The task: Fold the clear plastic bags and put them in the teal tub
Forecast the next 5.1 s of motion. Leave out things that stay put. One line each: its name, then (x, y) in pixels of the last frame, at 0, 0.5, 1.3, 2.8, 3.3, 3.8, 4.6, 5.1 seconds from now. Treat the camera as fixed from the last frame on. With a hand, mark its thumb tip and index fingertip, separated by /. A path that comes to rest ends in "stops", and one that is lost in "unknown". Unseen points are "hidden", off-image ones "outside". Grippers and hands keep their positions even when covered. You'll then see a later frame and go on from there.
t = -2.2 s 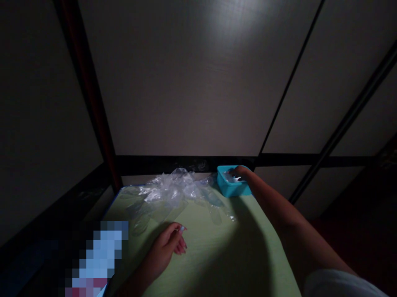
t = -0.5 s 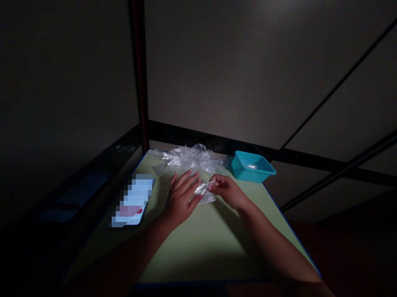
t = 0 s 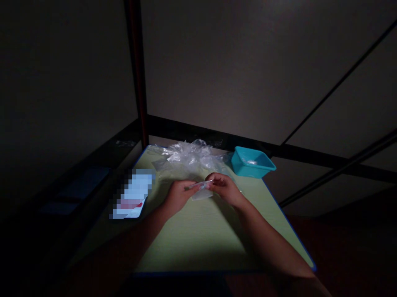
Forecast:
small folded clear plastic bag: (203, 190) (200, 183) (241, 149) hidden hidden (250, 160) (253, 162) (253, 162)
loose glove-shaped clear plastic bag: hidden hidden hidden hidden hidden hidden (188, 157) (204, 152)
left hand: (202, 187)/(201, 192) (197, 181)/(199, 177) (197, 178)/(198, 177) (194, 179)/(195, 184) (192, 176)/(194, 186) (191, 176)/(193, 185) (193, 192)/(188, 180) (195, 189)/(196, 179)
right hand: (205, 187)/(209, 186) (204, 185)/(201, 184) (239, 153)/(244, 155) unknown

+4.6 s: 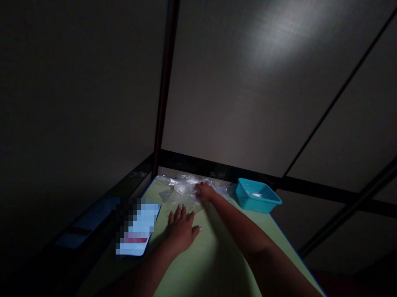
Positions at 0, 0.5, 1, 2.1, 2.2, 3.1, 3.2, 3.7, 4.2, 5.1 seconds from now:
loose glove-shaped clear plastic bag: (194, 188) (209, 183) (209, 214) (210, 253) (210, 257) (205, 222) (207, 225) (207, 245) (212, 245) (208, 245)
left hand: (198, 227)/(194, 213) (201, 224)/(202, 213) (212, 227)/(210, 213) (203, 211)/(206, 217) (207, 221)/(207, 221) (179, 192)/(194, 191) (175, 192)/(196, 194) (191, 200)/(196, 201) (208, 266)/(216, 237) (215, 266)/(197, 266)
right hand: (196, 196)/(195, 188) (226, 173)/(223, 170) (225, 224)/(220, 234) (223, 219)/(219, 230) (224, 218)/(219, 228) (224, 220)/(227, 224) (226, 220)/(227, 224) (221, 230)/(221, 230) (225, 221)/(224, 210) (216, 238)/(217, 237)

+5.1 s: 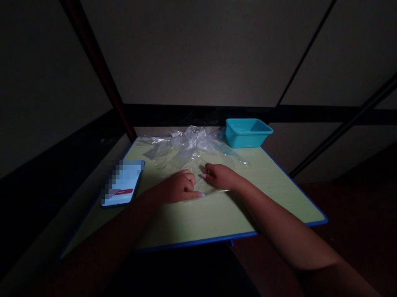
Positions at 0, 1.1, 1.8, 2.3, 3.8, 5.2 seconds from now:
loose glove-shaped clear plastic bag: (195, 182) (186, 195) (192, 197) (197, 194) (197, 190) (197, 194)
left hand: (201, 196)/(185, 199) (184, 162)/(183, 167) (200, 181)/(198, 161) (193, 214)/(197, 172) (193, 182)/(197, 174) (196, 190)/(201, 177)
right hand: (204, 176)/(206, 176) (205, 220)/(189, 181) (199, 206)/(195, 168) (204, 194)/(203, 162) (213, 161)/(212, 163) (206, 162)/(200, 159)

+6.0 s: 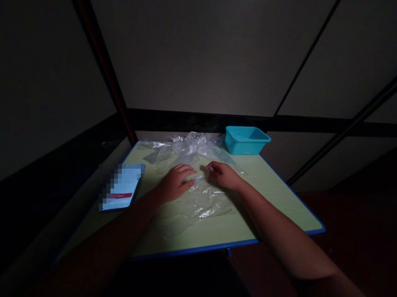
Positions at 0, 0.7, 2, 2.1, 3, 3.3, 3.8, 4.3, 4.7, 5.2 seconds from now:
left hand: (195, 180)/(199, 173) (195, 191)/(201, 177) (196, 186)/(201, 168) (197, 188)/(203, 168) (202, 202)/(208, 185) (202, 198)/(207, 184) (203, 196)/(208, 188) (201, 196)/(208, 184) (197, 185)/(205, 180) (195, 181)/(204, 182)
right hand: (212, 171)/(205, 170) (215, 178)/(211, 174) (207, 168)/(207, 173) (208, 162)/(206, 170) (203, 166)/(206, 174) stops

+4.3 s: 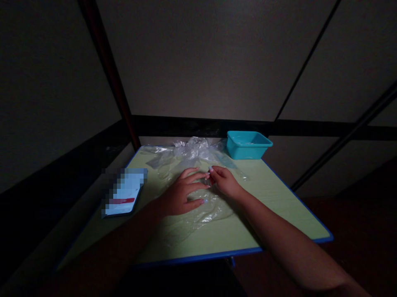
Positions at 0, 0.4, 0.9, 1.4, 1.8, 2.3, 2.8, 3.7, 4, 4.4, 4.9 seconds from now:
left hand: (203, 202)/(210, 189) (199, 190)/(207, 185) (197, 186)/(206, 187) (198, 187)/(205, 189) (196, 183)/(205, 187) (178, 161)/(197, 176) (161, 155)/(169, 172) (202, 193)/(205, 167) (203, 196)/(208, 173) (199, 197)/(205, 182) (190, 185)/(191, 171)
right hand: (208, 168)/(208, 179) (209, 168)/(207, 179) (207, 169)/(208, 181) (206, 171)/(209, 183) (208, 170)/(210, 183) (210, 170)/(208, 184) (203, 178)/(202, 189) (203, 179)/(206, 184) (205, 178)/(204, 175) (204, 192)/(201, 175) (200, 191)/(193, 179)

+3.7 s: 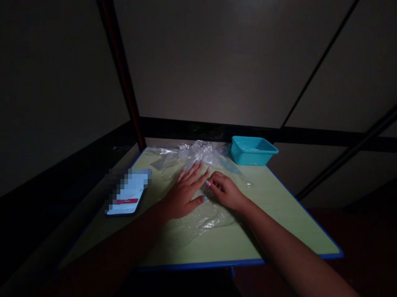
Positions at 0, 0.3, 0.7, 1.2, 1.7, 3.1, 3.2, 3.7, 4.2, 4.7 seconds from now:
loose glove-shaped clear plastic bag: (200, 214) (200, 212) (199, 211) (197, 209) (191, 208) (193, 207) (192, 206) (190, 209) stops
left hand: (206, 198)/(210, 172) (206, 201)/(213, 177) (202, 202)/(209, 186) (194, 189)/(194, 174) (193, 183)/(191, 170) (192, 172)/(191, 180) (192, 172)/(191, 180) (185, 168)/(192, 179) (187, 168)/(193, 179) (195, 178)/(193, 175)
right hand: (207, 183)/(209, 189) (209, 182)/(207, 180) (207, 197)/(205, 180) (204, 195)/(197, 182) (215, 261)/(188, 250) (200, 216)/(206, 218) (200, 232)/(207, 221) (190, 234)/(200, 232) (186, 249)/(194, 231) (191, 220)/(197, 220)

